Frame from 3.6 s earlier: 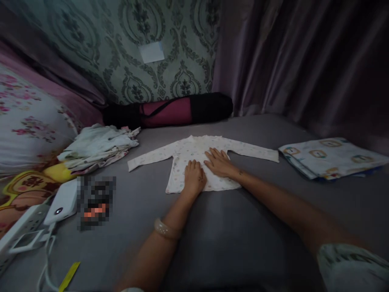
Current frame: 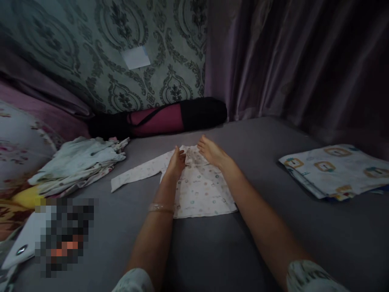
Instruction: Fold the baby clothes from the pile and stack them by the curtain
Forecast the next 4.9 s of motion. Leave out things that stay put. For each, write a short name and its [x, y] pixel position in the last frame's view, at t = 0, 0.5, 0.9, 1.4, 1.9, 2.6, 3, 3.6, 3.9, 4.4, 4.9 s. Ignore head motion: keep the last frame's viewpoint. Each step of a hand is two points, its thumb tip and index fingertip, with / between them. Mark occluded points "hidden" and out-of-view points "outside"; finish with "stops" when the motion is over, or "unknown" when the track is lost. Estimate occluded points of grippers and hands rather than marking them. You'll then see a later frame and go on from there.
left hand: [179, 145]/[187, 151] [185, 152]/[183, 151] unknown
right hand: [204, 134]/[196, 136] [225, 136]/[218, 137] [204, 156]/[209, 147] unknown

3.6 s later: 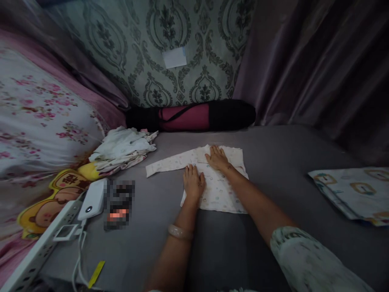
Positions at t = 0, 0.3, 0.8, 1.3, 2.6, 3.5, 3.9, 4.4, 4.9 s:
left hand: [201, 174]/[195, 166] [201, 174]/[196, 167] [196, 171]/[195, 166] [176, 166]/[173, 164] [161, 164]/[159, 166] [159, 157]/[159, 155] [207, 169]/[211, 159] [197, 169]/[195, 155] [197, 170]/[197, 162]
right hand: [206, 154]/[211, 147] [205, 153]/[209, 145] [197, 153]/[203, 146] [190, 154]/[194, 148] [217, 151]/[222, 145] [213, 152]/[214, 148] [199, 145]/[195, 154] [222, 147]/[224, 147] [233, 153]/[235, 148]

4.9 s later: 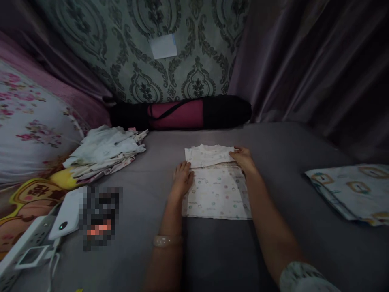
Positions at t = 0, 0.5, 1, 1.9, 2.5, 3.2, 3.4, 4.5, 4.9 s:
left hand: [191, 172]/[191, 164] [195, 173]/[196, 162] [194, 174]/[195, 166] [184, 171]/[189, 166] [181, 166]/[184, 162] [187, 167]/[189, 162] [190, 170]/[194, 164] [199, 173]/[203, 165] [192, 194]/[194, 182]
right hand: [229, 152]/[232, 147] [217, 153]/[222, 146] [212, 155]/[218, 149] [194, 154]/[199, 146] [182, 158]/[184, 151] [205, 151]/[211, 144] [211, 152]/[220, 146] [201, 185]/[203, 172] [235, 201]/[229, 185]

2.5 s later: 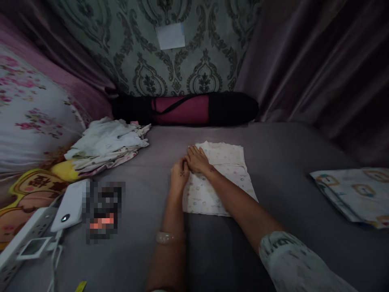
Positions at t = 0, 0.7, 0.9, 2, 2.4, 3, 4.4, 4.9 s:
white patterned long-sleeve baby shirt: [219, 178] [219, 178] [219, 178] [219, 178] [219, 178] [221, 180] [225, 193] [224, 181]
left hand: [186, 163]/[188, 159] [192, 164]/[194, 159] [195, 167]/[199, 161] [204, 170]/[208, 163] [197, 191]/[199, 179] [184, 213]/[191, 206] [178, 225]/[191, 218] [189, 175]/[187, 175]
right hand: [187, 154]/[189, 147] [210, 148]/[216, 141] [217, 149]/[225, 144] [206, 182]/[208, 169] [240, 200]/[234, 184] [264, 217]/[253, 215] [280, 227]/[260, 221] [263, 180]/[257, 178]

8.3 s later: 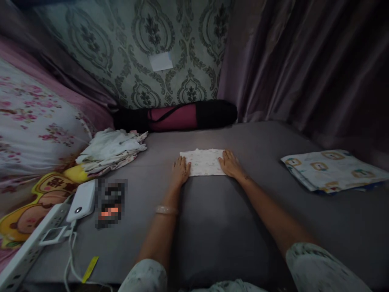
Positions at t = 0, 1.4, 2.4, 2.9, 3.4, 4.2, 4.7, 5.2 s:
left hand: [188, 163]/[184, 158] [188, 165]/[184, 159] [177, 163]/[179, 158] [172, 161]/[175, 157] [176, 160]/[178, 155] [203, 161]/[202, 154] [198, 158]/[194, 152] [194, 158]/[188, 154]
right hand: [220, 159]/[224, 152] [199, 158]/[203, 151] [186, 160]/[190, 152] [178, 161]/[181, 153] [187, 157]/[189, 150] [205, 161]/[204, 153] [210, 157]/[213, 150] [219, 153]/[224, 151]

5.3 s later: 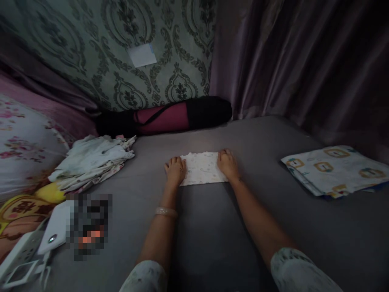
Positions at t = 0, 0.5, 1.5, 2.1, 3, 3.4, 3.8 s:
left hand: [184, 161]/[181, 158] [181, 161]/[182, 160] [173, 176]/[180, 175] [195, 160]/[193, 152] [192, 160]/[188, 154] [186, 160]/[180, 154] [181, 160]/[177, 155]
right hand: [220, 154]/[220, 154] [223, 155]/[219, 151] [227, 165]/[221, 166] [198, 161]/[196, 152] [203, 160]/[203, 152] [210, 157]/[213, 150] [213, 156]/[216, 149]

